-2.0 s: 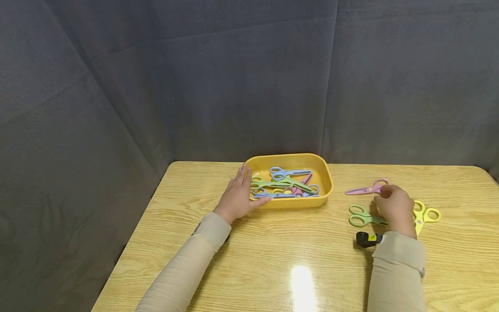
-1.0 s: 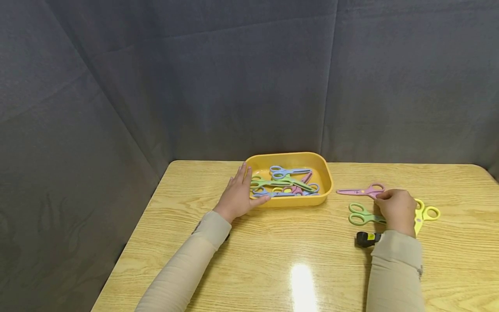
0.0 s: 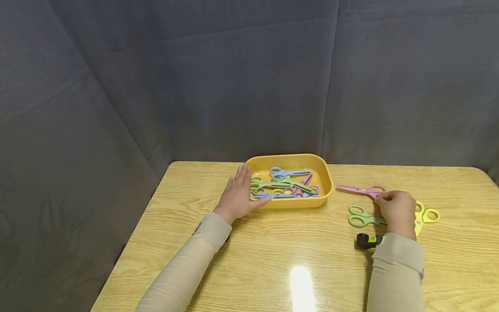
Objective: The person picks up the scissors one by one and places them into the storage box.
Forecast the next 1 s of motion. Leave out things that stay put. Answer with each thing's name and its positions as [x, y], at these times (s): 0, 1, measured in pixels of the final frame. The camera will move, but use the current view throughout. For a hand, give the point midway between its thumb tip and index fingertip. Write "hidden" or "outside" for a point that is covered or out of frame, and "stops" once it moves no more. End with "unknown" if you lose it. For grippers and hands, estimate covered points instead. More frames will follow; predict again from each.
pink scissors: [363, 191] [358, 174]
right hand: [371, 197] [365, 181]

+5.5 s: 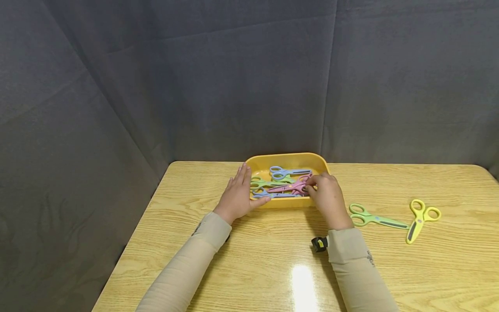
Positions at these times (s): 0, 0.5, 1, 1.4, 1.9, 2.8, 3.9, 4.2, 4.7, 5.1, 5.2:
right hand: [305, 185] [305, 184] [306, 183] [317, 181] [332, 180] [352, 195] [352, 212] [351, 212] [349, 210] stops

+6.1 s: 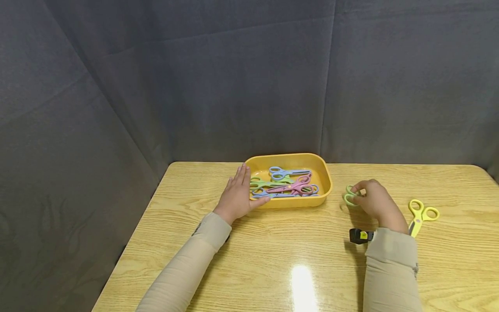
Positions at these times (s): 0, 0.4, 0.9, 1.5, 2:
green scissors: [364, 198] [363, 192] [358, 181] [365, 170] [349, 162]
right hand: [345, 194] [347, 187] [343, 176] [352, 161] [346, 154]

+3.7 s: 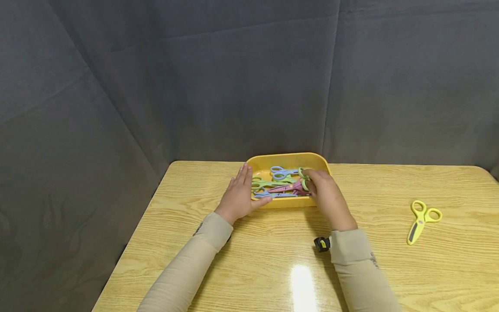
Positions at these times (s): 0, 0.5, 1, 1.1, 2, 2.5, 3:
green scissors: [306, 179] [303, 179] [302, 178] [301, 178] [297, 176] stops

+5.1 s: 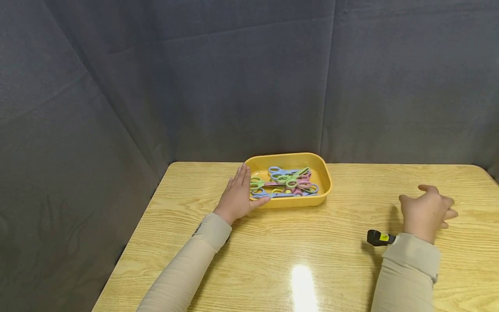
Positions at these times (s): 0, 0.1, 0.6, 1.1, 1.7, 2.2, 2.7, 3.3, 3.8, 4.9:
yellow scissors: hidden hidden [418, 217] [409, 212] [406, 210] [403, 207] [395, 202] [385, 190] [376, 184] [353, 172]
right hand: [404, 190] [404, 192] [407, 207] [400, 204] [396, 201] [391, 198] [384, 195] [372, 184] [365, 179] [345, 168]

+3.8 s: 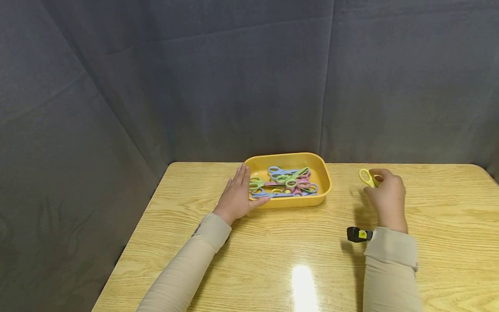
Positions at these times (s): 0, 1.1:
yellow scissors: [375, 184] [353, 171]
right hand: [364, 178] [344, 168]

